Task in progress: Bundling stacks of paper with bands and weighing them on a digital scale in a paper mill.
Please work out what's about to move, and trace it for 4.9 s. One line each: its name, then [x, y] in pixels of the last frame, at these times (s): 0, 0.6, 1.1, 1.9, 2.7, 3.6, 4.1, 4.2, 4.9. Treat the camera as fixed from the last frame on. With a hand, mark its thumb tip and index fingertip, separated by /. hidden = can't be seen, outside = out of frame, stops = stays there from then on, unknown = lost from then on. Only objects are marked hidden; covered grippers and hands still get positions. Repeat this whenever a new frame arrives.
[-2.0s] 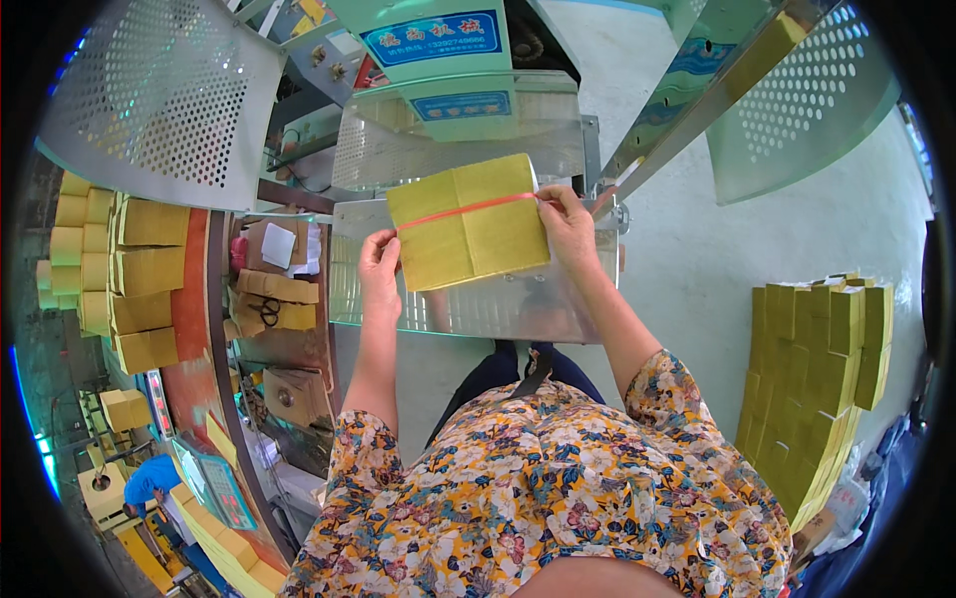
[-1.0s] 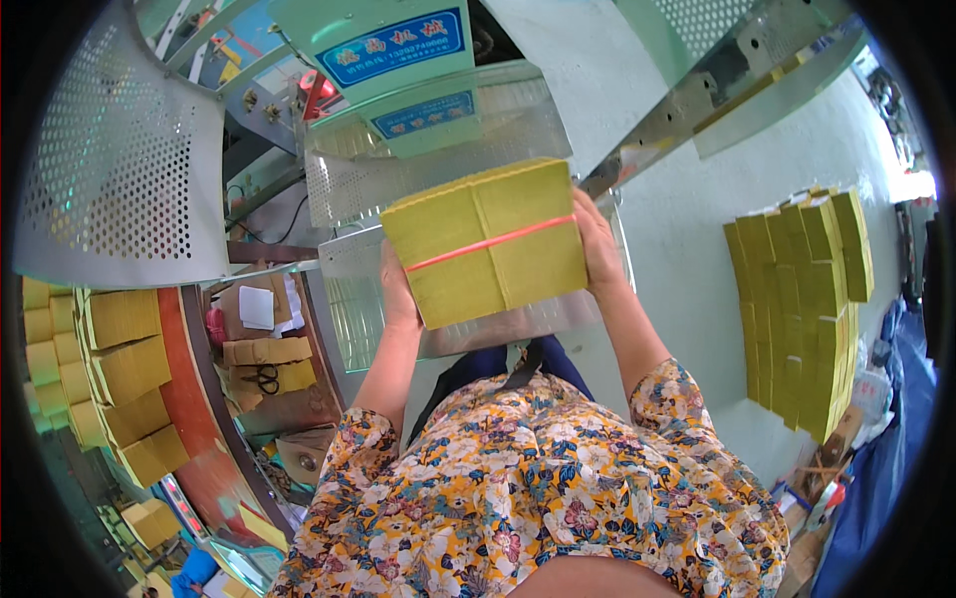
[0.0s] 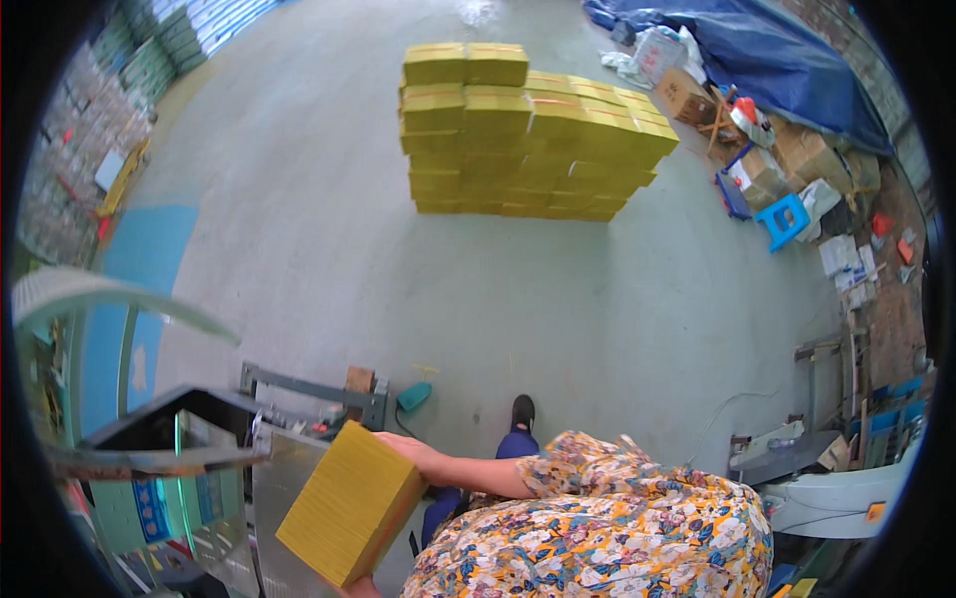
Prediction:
yellow paper bundle: [351, 502] [581, 243] [587, 109] [559, 51] [555, 51] [548, 40] hidden hidden hidden
left hand: [318, 517]/[318, 493] [537, 279]/[495, 253] [552, 113]/[540, 120] [539, 65]/[522, 63] [533, 83]/[522, 86] [508, 140]/[500, 152] [547, 244]/[539, 251] [552, 282]/[543, 289] [589, 525]/[583, 524]
right hand: [378, 438]/[360, 438] [585, 261]/[570, 273] [615, 136]/[598, 149] [579, 73]/[572, 87] [577, 73]/[575, 85] [534, 105]/[534, 111] [511, 226]/[515, 233] [510, 252]/[515, 258] [486, 486]/[493, 484]

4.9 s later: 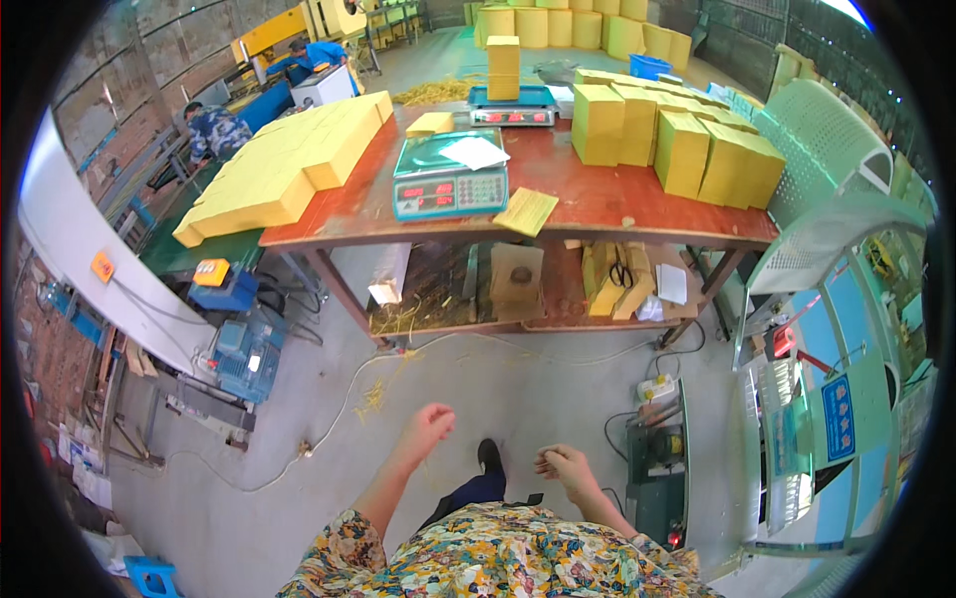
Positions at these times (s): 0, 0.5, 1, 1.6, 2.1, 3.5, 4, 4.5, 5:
white paper sheet: [475, 152] [475, 152] [477, 153] [477, 157] [476, 166] [473, 164] [471, 160] [467, 166] [502, 118]
white paper sheet: hidden hidden hidden hidden hidden hidden [478, 163] [472, 171] [552, 153]
left hand: [451, 416]/[452, 414] [488, 178]/[483, 160] [471, 173]/[468, 170] [467, 141]/[471, 153] [470, 143]/[472, 154] [471, 141]/[467, 148] [470, 145]/[467, 150] [459, 153]/[461, 157] [494, 106]/[482, 84]
right hand: [548, 454]/[539, 455] [555, 325]/[545, 328] [553, 208]/[543, 213] [485, 147]/[477, 146] [481, 153]/[475, 152] [482, 154]/[478, 153] [484, 157]/[478, 154] [469, 150]/[478, 156] [572, 155]/[577, 164]

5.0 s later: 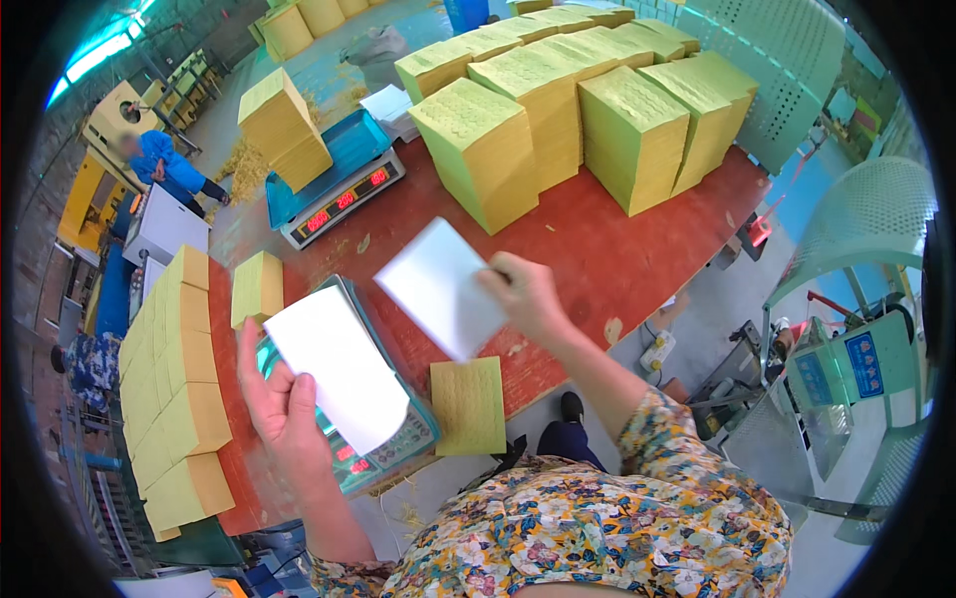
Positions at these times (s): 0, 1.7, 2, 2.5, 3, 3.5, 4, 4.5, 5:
yellow paper bundle: [476, 154] [480, 178] [506, 202] [593, 318] [565, 302] [666, 379] [683, 398] [694, 404] [705, 404]
white paper sheet: [338, 368] [454, 139] [483, 176] [597, 307] [482, 215] [611, 311] [622, 330] [650, 333] hidden
white paper sheet: [444, 289] [541, 261] [560, 304] [606, 406] [619, 396] [704, 459] [718, 447] [721, 444] hidden
left hand: [309, 374]/[252, 325] [452, 105]/[439, 118] [487, 135]/[472, 135] [607, 267]/[617, 212] [462, 289]/[485, 268] [610, 326]/[621, 333] [629, 325]/[637, 333] [652, 331]/[660, 345] [658, 337]/[663, 346]
right hand: [478, 276]/[492, 281] [548, 227]/[538, 212] [565, 263]/[555, 254] [598, 387]/[599, 387] [632, 384]/[633, 367] [707, 442]/[707, 446] [714, 452]/[714, 444] [722, 448]/[729, 436] [741, 443]/[730, 434]

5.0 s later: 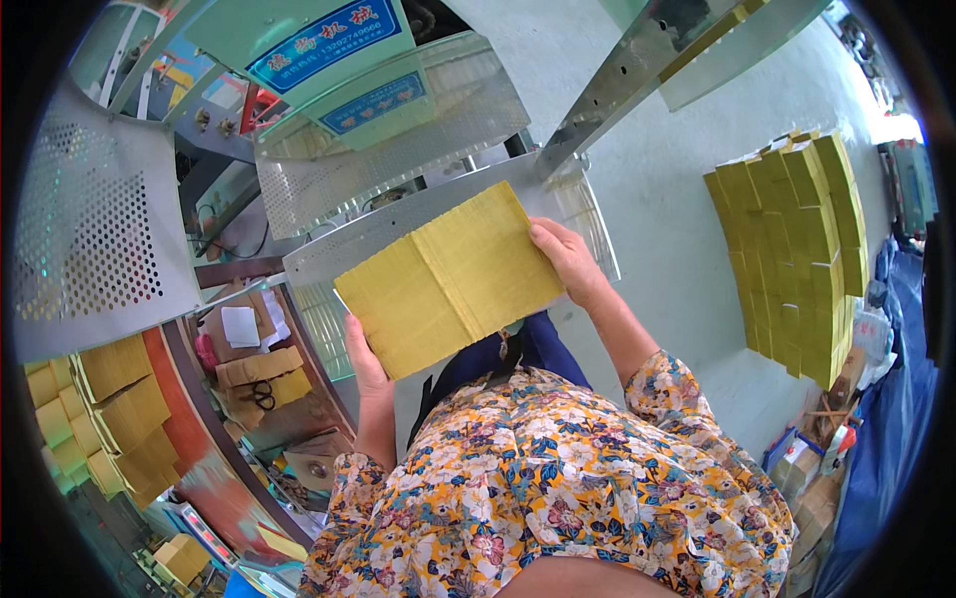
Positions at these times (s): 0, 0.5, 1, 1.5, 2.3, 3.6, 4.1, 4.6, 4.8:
yellow paper bundle: [450, 280] [444, 280] [442, 213] [476, 195] [483, 190] [461, 256] [467, 268] [467, 272] [463, 244]
left hand: [347, 318]/[368, 294] [338, 310]/[367, 294] [368, 280]/[373, 255] [407, 262]/[412, 238] [400, 253]/[414, 224] [351, 275]/[381, 260] [359, 294]/[390, 287] [375, 304]/[401, 278] [368, 264]/[400, 240]
right hand: [535, 230]/[520, 227] [539, 226]/[520, 227] [530, 197]/[525, 185] [564, 178]/[563, 173] [434, 207]/[421, 142] [559, 206]/[542, 204] [551, 221]/[543, 217] [547, 231]/[532, 199] [543, 210]/[534, 175]

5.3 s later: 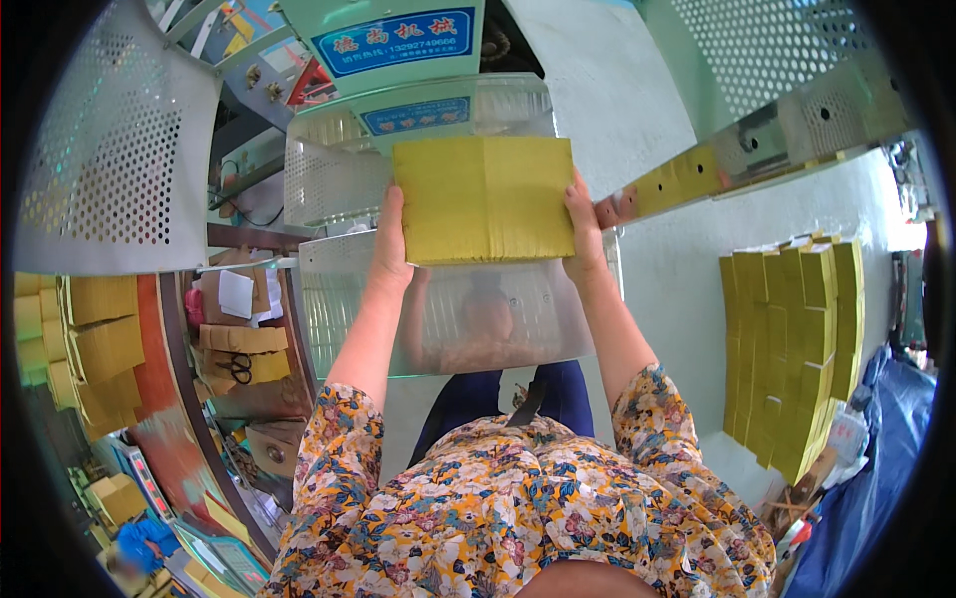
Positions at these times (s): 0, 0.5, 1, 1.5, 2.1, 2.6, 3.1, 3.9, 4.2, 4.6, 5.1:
yellow paper bundle: [484, 199] [479, 200] [482, 195] [490, 193] [469, 221] [482, 249] [491, 242] [542, 353] [653, 410] [744, 443] [811, 443]
white paper sheet: hidden hidden [562, 181] [554, 185] [545, 191] hidden hidden [600, 357] hidden hidden hidden
left hand: [396, 188]/[420, 176] [408, 205]/[421, 194] [414, 204]/[430, 191] [429, 196]/[446, 188] [404, 228]/[421, 219] [346, 259]/[370, 244] [396, 223]/[404, 202] [485, 308]/[508, 307] [650, 356]/[656, 368] [768, 399]/[759, 404] [831, 408]/[819, 408]
right hand: [567, 192]/[559, 162] [562, 188]/[550, 162] [559, 182]/[552, 155] [561, 183]/[563, 169] [536, 209]/[534, 185] [597, 236]/[580, 238] [567, 226]/[557, 213] [613, 355]/[600, 338] [678, 423]/[674, 404] [739, 460]/[735, 445] [792, 466]/[793, 455]

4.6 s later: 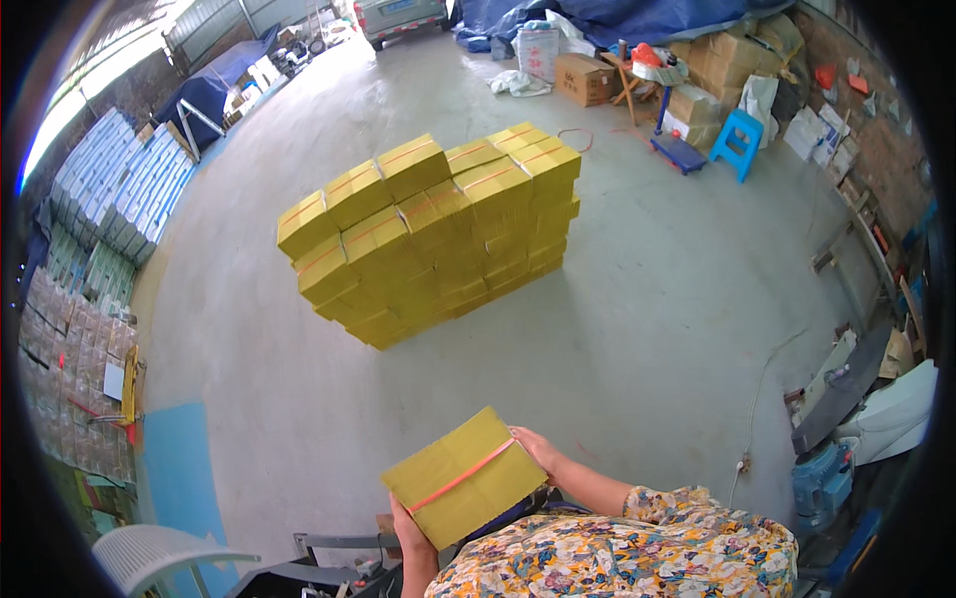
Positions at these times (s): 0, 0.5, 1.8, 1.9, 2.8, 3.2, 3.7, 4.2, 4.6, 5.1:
yellow paper bundle: [465, 477] [484, 253] [455, 129] [457, 123] hidden hidden hidden hidden hidden hidden
left hand: [391, 491]/[412, 474] [424, 249]/[441, 254] [456, 144]/[437, 139] [458, 150]/[442, 144] [462, 371]/[465, 393] [529, 524]/[538, 531] outside unknown
right hand: [512, 430]/[499, 430] [536, 246]/[522, 251] [496, 142]/[496, 152] [509, 137]/[506, 146] [434, 355]/[440, 359] [427, 495]/[434, 495] outside outside unknown

